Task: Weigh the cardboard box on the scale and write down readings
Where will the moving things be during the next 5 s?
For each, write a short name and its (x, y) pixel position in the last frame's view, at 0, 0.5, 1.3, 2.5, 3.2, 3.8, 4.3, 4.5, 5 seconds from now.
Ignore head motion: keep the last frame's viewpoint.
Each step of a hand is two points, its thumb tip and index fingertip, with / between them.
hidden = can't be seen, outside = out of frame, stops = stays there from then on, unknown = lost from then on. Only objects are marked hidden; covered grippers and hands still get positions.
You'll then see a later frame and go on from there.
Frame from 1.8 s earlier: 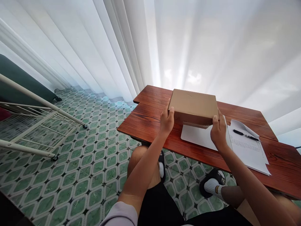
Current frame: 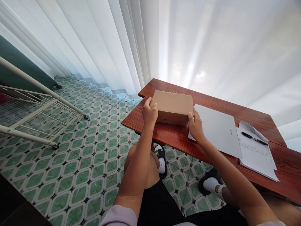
black pen: (254, 139) (254, 139) (254, 139) (249, 137) (258, 143) (284, 160) (276, 157) stops
left hand: (155, 104)/(152, 97) (154, 104)/(161, 94) (220, 151)/(220, 156) (272, 192)/(272, 192) (266, 185)/(271, 188) (259, 186)/(269, 187) stops
right hand: (190, 112)/(190, 105) (195, 119)/(195, 110) (229, 147)/(220, 146) (261, 143)/(258, 137) (268, 145)/(269, 144) (262, 145)/(266, 154) (261, 145)/(264, 154) stops

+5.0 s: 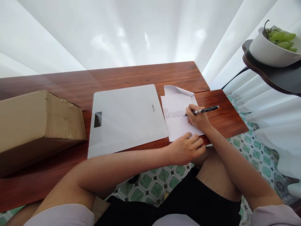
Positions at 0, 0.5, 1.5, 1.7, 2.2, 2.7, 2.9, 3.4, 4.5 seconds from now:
black pen: (202, 111) (205, 111) (185, 97) (184, 95) (180, 98) (186, 99) stops
left hand: (194, 151)/(201, 147) (195, 151)/(201, 146) (194, 151)/(202, 147) (195, 152)/(203, 147) (192, 163)/(191, 159) (120, 151)/(131, 147) (64, 155)/(88, 146) (89, 168)/(91, 167) outside
right hand: (186, 109)/(190, 116) (188, 106)/(191, 114) (192, 102)/(192, 98) (191, 100)/(192, 97) (180, 97)/(180, 105) (172, 105)/(173, 108) (171, 108)/(172, 110) (158, 119)/(163, 123) (36, 124)/(61, 103)

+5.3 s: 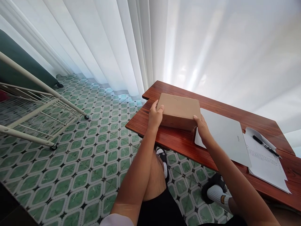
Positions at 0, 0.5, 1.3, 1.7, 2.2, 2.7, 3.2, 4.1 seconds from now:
brown cardboard box: (178, 111) (178, 111) (179, 111) (182, 109) (210, 106) (252, 121) (258, 128) (243, 129)
right hand: (195, 115)/(194, 111) (195, 116)/(196, 107) (195, 116)/(197, 107) (200, 117)/(202, 106) (234, 122)/(233, 108) (280, 146)/(276, 126) (292, 151)/(282, 132) (272, 144)/(266, 130)

